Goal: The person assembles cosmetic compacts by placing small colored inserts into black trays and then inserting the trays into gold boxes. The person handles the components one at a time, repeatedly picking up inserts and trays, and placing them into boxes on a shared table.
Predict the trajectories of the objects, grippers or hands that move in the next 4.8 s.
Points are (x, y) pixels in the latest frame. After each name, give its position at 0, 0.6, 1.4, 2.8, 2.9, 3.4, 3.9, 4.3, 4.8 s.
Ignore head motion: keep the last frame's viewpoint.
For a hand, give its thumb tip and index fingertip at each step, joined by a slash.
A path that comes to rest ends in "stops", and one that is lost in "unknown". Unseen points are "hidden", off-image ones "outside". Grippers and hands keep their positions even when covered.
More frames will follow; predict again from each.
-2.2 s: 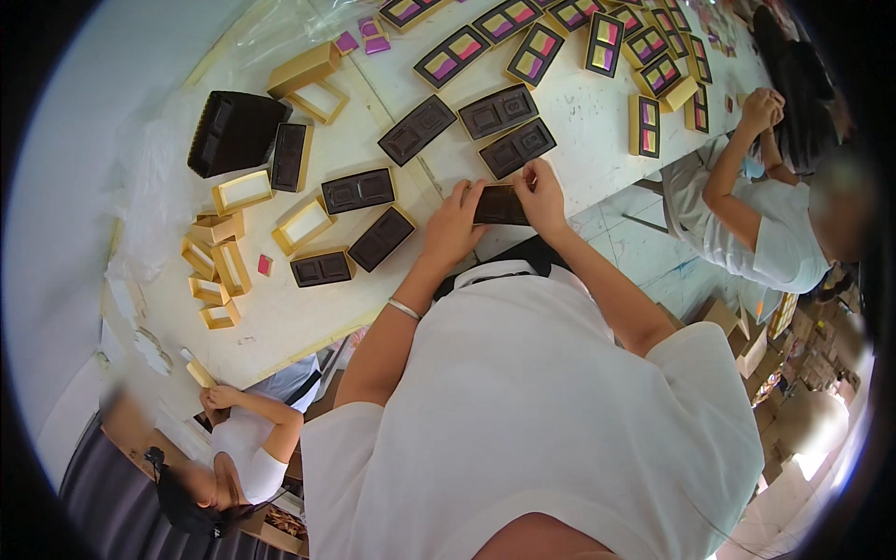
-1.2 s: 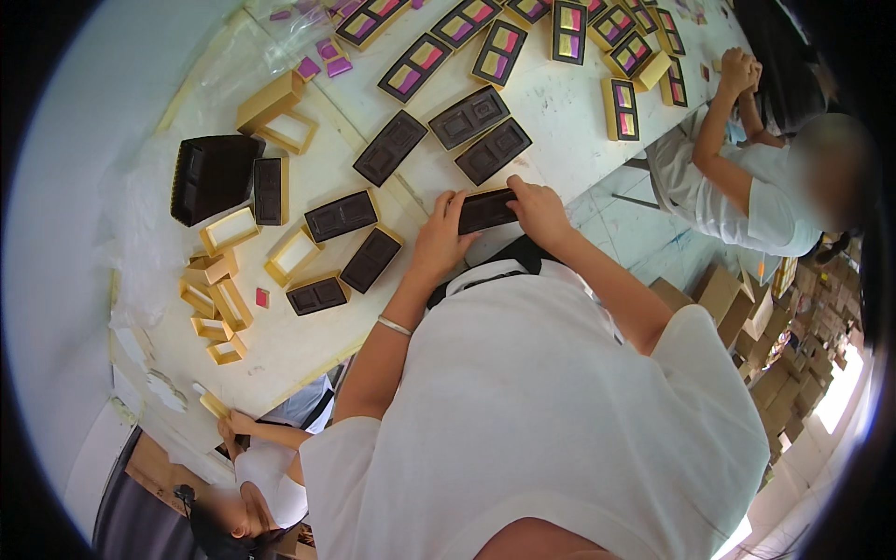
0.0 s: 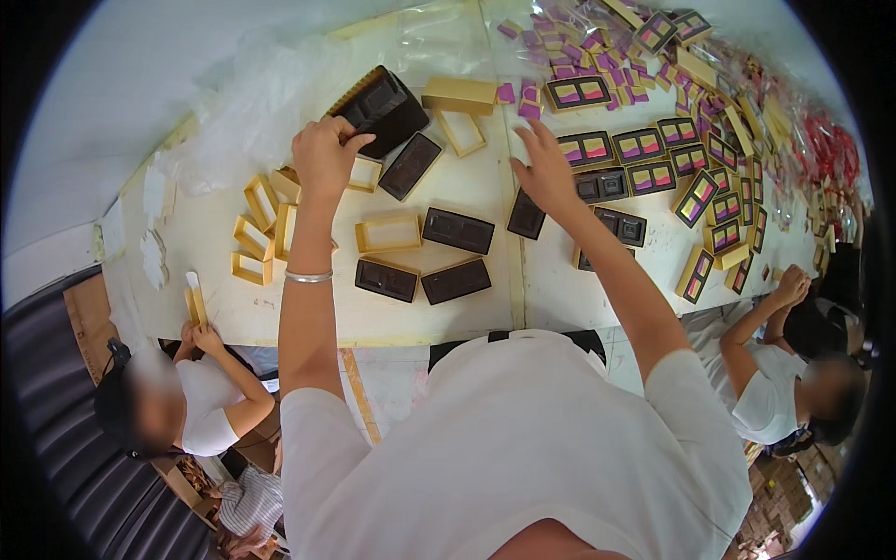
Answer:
gold box: (459, 95) (557, 262) (536, 269) (529, 281) (531, 278) (531, 296) (573, 275) stops
black plastic tray: (367, 101) (492, 311) (569, 274) (529, 279) (531, 276) (531, 295) (574, 275) stops
gold box: (461, 130) (461, 130) (461, 130) (461, 130) (461, 130) (461, 130) (482, 166) (446, 235) (467, 234)
black plastic tray: hidden hidden hidden hidden hidden hidden (368, 104) (369, 108) (482, 164)
left hand: (361, 132)/(350, 126) (462, 311)/(461, 310) (527, 298)/(516, 255) (500, 284)/(520, 253) (501, 287)/(521, 254) (511, 302)/(529, 269) (474, 202)/(452, 161) (437, 263)/(415, 226) (446, 256)/(439, 215)
right hand: (520, 157)/(522, 129) (579, 239)/(566, 231) (589, 296)/(578, 261) (557, 303)/(547, 285) (551, 302)/(542, 286) (545, 315)/(552, 298) (589, 280)/(590, 267) (409, 113)/(398, 104) (509, 143)/(511, 147)

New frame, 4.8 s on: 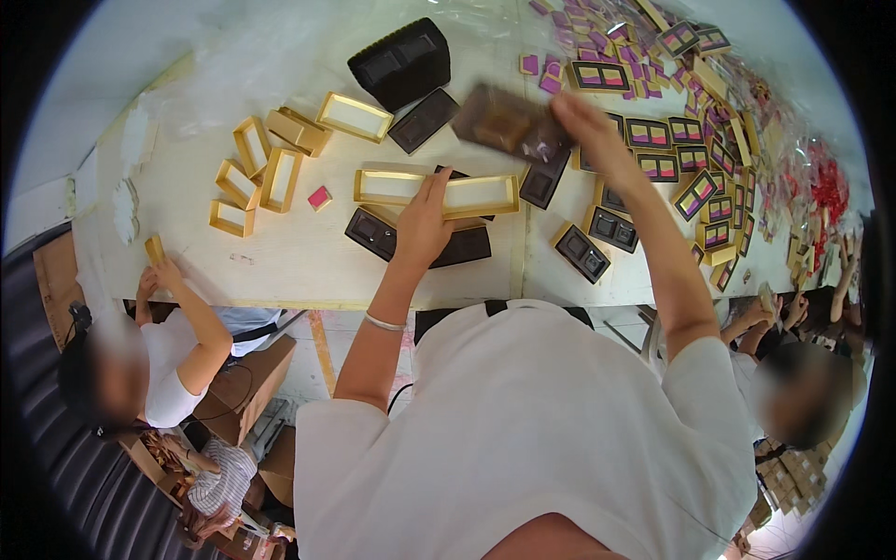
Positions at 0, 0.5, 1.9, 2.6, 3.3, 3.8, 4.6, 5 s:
gold box: (479, 195) (498, 206) (523, 333) (540, 285) (578, 240) (585, 235) stops
black plastic tray: (510, 123) (504, 202) (528, 325) (543, 280) (580, 240) (586, 236) stops
gold box: (389, 186) (389, 186) (389, 186) (389, 186) (389, 186) (389, 186) (404, 180) (422, 229)
black plastic tray: hidden hidden hidden hidden hidden (395, 52) (399, 53) (494, 241)
left hand: (450, 217)/(450, 172) (477, 224)/(482, 179) (507, 329)/(531, 282) (524, 301)/(532, 263) (424, 101)/(403, 68) (393, 197)/(372, 169) (377, 197)/(376, 159) (407, 260)/(393, 196)
right hand: (546, 105)/(543, 111) (527, 170)/(533, 180) (577, 354)/(560, 336) (565, 322)/(567, 294) (590, 268)/(602, 249) (541, 229)/(548, 204) (429, 61)/(428, 56) (491, 210)/(518, 222)

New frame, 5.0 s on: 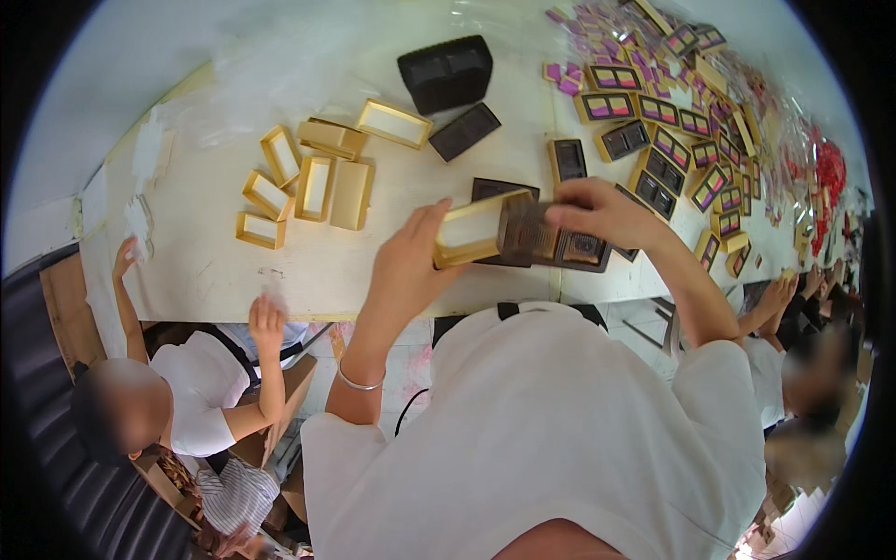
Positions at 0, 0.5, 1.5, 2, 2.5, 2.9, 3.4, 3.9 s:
gold box: (479, 230) (563, 290) (614, 320) (605, 316) (602, 319) (591, 280) (563, 232) (576, 233)
black plastic tray: (556, 235) (615, 258) (630, 322) (616, 307) (609, 312) (595, 276) (565, 233) (577, 233)
left hand: (462, 261)/(449, 199) (558, 316)/(564, 254) (588, 331)/(604, 283) (595, 300)/(595, 258) (577, 290)/(584, 250) (572, 295)/(573, 264) (477, 197)/(466, 179) (390, 133)/(389, 126)
right hand: (550, 207)/(570, 218) (605, 235)/(623, 240) (648, 366)/(639, 329) (639, 357)/(624, 320) (648, 345)/(628, 322) (607, 320)/(609, 287) (576, 254)/(577, 238) (491, 99)/(484, 79)

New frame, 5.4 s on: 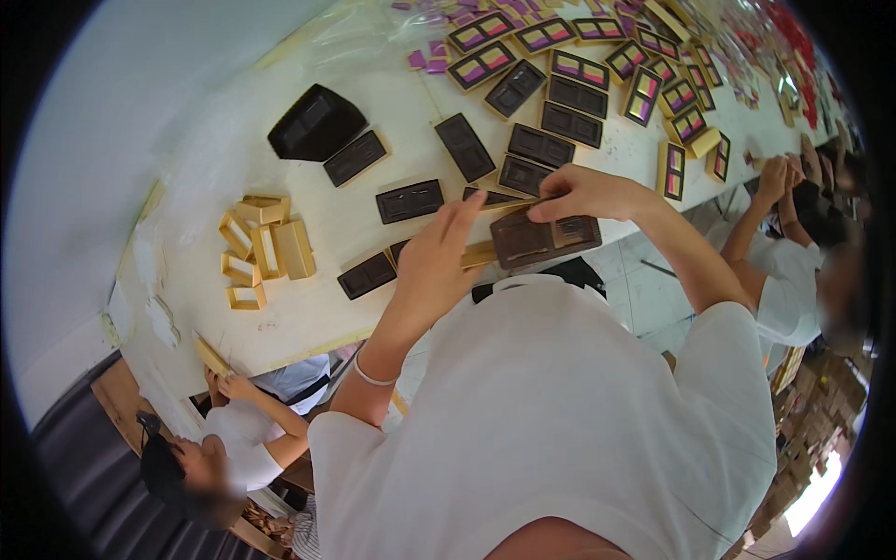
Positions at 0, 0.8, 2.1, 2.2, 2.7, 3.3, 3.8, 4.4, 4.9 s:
gold box: (483, 241) (559, 264) (594, 188) (595, 188) hidden hidden hidden (597, 184) (597, 184)
black plastic tray: (546, 234) (558, 249) (597, 189) (597, 189) hidden hidden hidden (598, 184) (598, 184)
gold box: (295, 249) (295, 249) (295, 249) (295, 249) (298, 241) (410, 271) (471, 288) (514, 258) (481, 288)
black plastic tray: hidden hidden hidden hidden (301, 124) (306, 123) (468, 164) (517, 254) (480, 282)
left hand: (483, 259)/(473, 192) (532, 287)/(538, 213) (484, 172)/(466, 153) (372, 189)/(353, 180) (313, 259)/(294, 256) (363, 269)/(390, 255) (457, 330)/(454, 262) (500, 291)/(501, 221) (463, 320)/(470, 252)
right hand: (529, 215)/(559, 216) (612, 278)/(582, 257) (609, 207)/(606, 186) (607, 202)/(604, 179) (378, 133)/(354, 124) (341, 136)/(335, 133) (459, 156)/(455, 160) (512, 234)/(523, 222) (547, 284)/(506, 269)

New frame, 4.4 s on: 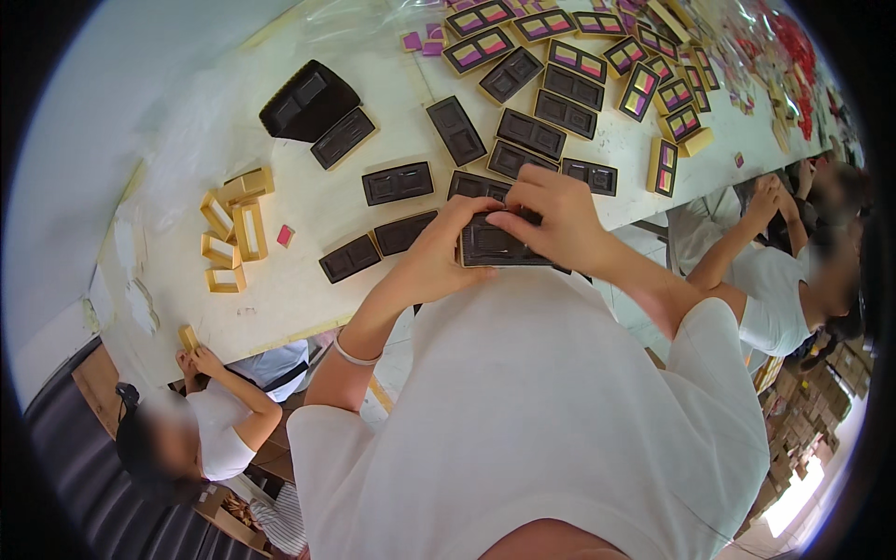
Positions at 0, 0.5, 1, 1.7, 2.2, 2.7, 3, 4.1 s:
gold box: (504, 244) (469, 273) (339, 231) (334, 198) stops
black plastic tray: (507, 239) (468, 267) (336, 230) (333, 197) stops
gold box: (245, 186) (245, 186) (245, 186) (232, 192) (454, 297) (484, 247) (509, 245) (542, 243)
black plastic tray: hidden hidden (294, 102) (303, 101) (401, 120) (548, 246) (571, 233) (546, 238)
left hand: (489, 277)/(492, 205) (449, 306)/(458, 236) (336, 256)/(310, 219) (258, 206)/(248, 200) (442, 330)/(453, 300) (482, 268)/(495, 200) (500, 280)/(513, 206) (531, 270)/(545, 232)
right hand: (503, 218)/(515, 207) (537, 270)/(496, 254) (379, 235)/(349, 220) (332, 101)/(330, 98) (423, 91)/(387, 108) (545, 229)/(525, 217) (564, 217)/(574, 202) (576, 270)/(568, 242)

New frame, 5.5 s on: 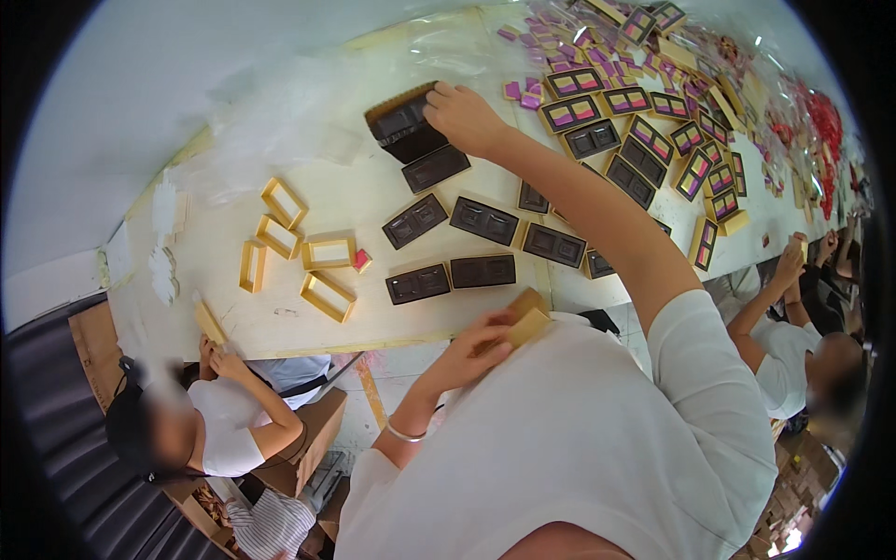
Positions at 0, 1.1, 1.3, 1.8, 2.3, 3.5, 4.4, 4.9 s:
gold box: (515, 323) (577, 295) (607, 303) (620, 330) (624, 350) (653, 253) hidden hidden
black plastic tray: (403, 116) (610, 296) (598, 297) (604, 324) (607, 345) (655, 253) hidden hidden
gold box: (328, 253) (328, 253) (328, 253) (328, 253) (328, 253) (328, 253) (500, 330) (491, 306)
left hand: (508, 352)/(515, 339) (563, 327)/(560, 262) (575, 332)/(572, 259) (571, 335)/(574, 278) (581, 344)/(583, 301) (429, 258)/(416, 239) (496, 367)/(502, 348) (482, 342)/(453, 281)
right hand: (439, 125)/(437, 120) (613, 273)/(604, 270) (619, 276)/(607, 270) (634, 359)/(619, 318) (635, 382)/(628, 346) (655, 264)/(662, 244) (456, 124)/(451, 123) (440, 118)/(444, 110)

